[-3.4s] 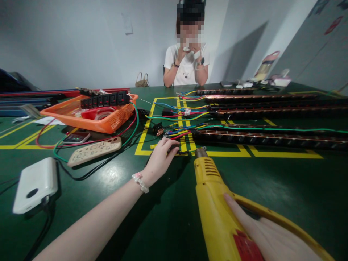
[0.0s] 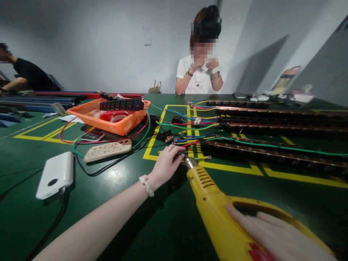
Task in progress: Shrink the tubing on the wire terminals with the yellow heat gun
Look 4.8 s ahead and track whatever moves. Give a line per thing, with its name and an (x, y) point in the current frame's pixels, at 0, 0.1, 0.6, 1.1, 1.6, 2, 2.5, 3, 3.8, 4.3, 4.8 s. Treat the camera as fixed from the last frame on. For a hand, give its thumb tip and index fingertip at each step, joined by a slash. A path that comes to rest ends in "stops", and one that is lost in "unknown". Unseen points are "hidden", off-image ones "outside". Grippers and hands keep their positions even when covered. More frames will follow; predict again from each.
yellow heat gun: (222, 214) (222, 215) (224, 220) (226, 225) (229, 234) (234, 231) (238, 233) (240, 230) (216, 232) (220, 229) (235, 228)
left hand: (183, 155)/(187, 149) (184, 155)/(188, 150) (184, 156)/(188, 151) (184, 155)/(188, 151) (185, 154)/(187, 151) (184, 154)/(187, 149) (182, 157)/(186, 143) (184, 155)/(186, 148) (181, 161)/(189, 151) stops

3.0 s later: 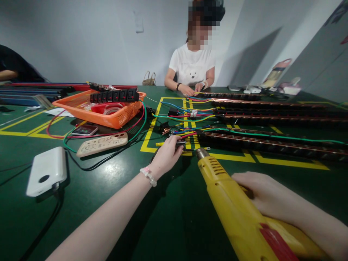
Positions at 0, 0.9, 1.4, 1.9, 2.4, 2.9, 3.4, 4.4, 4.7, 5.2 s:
yellow heat gun: (235, 212) (214, 215) (218, 213) (231, 211) (247, 209) (214, 211) (214, 209) (238, 208) (244, 207) (223, 208)
right hand: (234, 192)/(233, 194) (223, 193)/(216, 195) (225, 189)/(218, 193) unknown

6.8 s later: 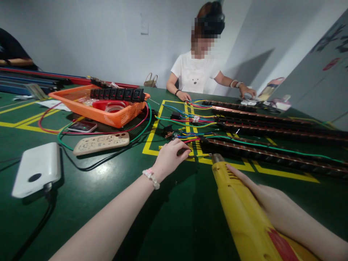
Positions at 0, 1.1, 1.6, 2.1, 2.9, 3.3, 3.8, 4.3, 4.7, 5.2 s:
yellow heat gun: (244, 214) (216, 220) (231, 213) (250, 224) (248, 233) (246, 231) (252, 237) (255, 245) (252, 243) (250, 243)
black component with yellow-sleeved wires: (183, 152) (184, 152) (185, 152) (191, 153) (200, 151) stops
black component with green wire: (168, 133) (168, 133) (168, 133) (168, 133) (164, 132) (164, 132) (161, 124) (198, 157) (203, 164) (200, 161)
left hand: (190, 151)/(190, 151) (186, 147)/(190, 148) (186, 149)/(190, 148) (185, 155)/(195, 143) (166, 136)/(163, 128) (163, 132)/(163, 130) (159, 129)/(159, 129) (191, 154)/(194, 153) (198, 163)/(200, 160) (199, 164)/(207, 155)
right hand: (247, 198)/(230, 166) (226, 200)/(201, 168) (240, 191)/(219, 162) (253, 201)/(234, 169) (261, 210)/(236, 176) (263, 210)/(233, 175) (264, 211)/(237, 177) (262, 221)/(235, 185) (263, 222)/(237, 187) (262, 224)/(236, 187)

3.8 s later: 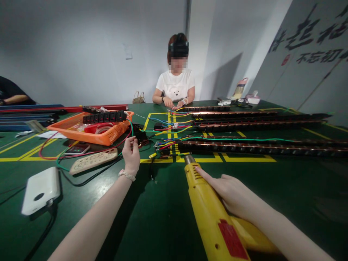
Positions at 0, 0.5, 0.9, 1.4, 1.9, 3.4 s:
yellow heat gun: (209, 210) (210, 216) (208, 215) (207, 215) (208, 215) (218, 210)
black component with green wire: (139, 136) (170, 157) (175, 162) (174, 160) (176, 165) (175, 160)
left hand: (137, 141)/(138, 140) (163, 155)/(166, 155) (170, 162)/(171, 159) (172, 163)/(177, 154) (173, 166)/(179, 158) (175, 163)/(179, 153)
right hand: (220, 190)/(196, 167) (220, 198)/(195, 173) (220, 199)/(195, 174) (221, 200)/(196, 174) (222, 198)/(195, 174) (219, 188)/(209, 167)

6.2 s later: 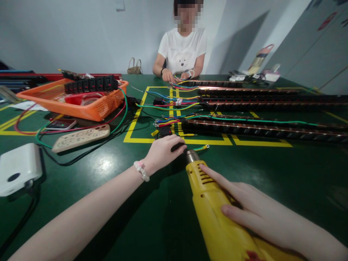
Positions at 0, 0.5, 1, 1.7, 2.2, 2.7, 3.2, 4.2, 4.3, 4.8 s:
yellow heat gun: (215, 214) (216, 215) (216, 216) (215, 217) (215, 219) (223, 212) (226, 207) (211, 211) stops
left hand: (185, 147)/(186, 146) (181, 148)/(183, 146) (181, 145)/(182, 143) (183, 146)/(184, 146) (184, 150)/(184, 151) (184, 152)/(181, 154) (184, 151)/(182, 152) (184, 146)/(185, 148) stops

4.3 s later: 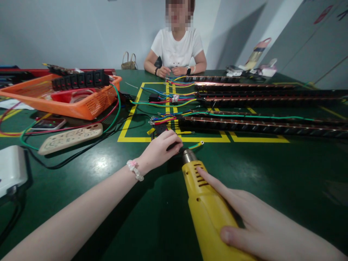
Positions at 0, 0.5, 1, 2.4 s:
yellow heat gun: (209, 212) (209, 212) (230, 202) (218, 219)
right hand: (214, 230)/(202, 170) (213, 223)/(201, 169) (225, 178)/(219, 148) (222, 232)/(206, 175)

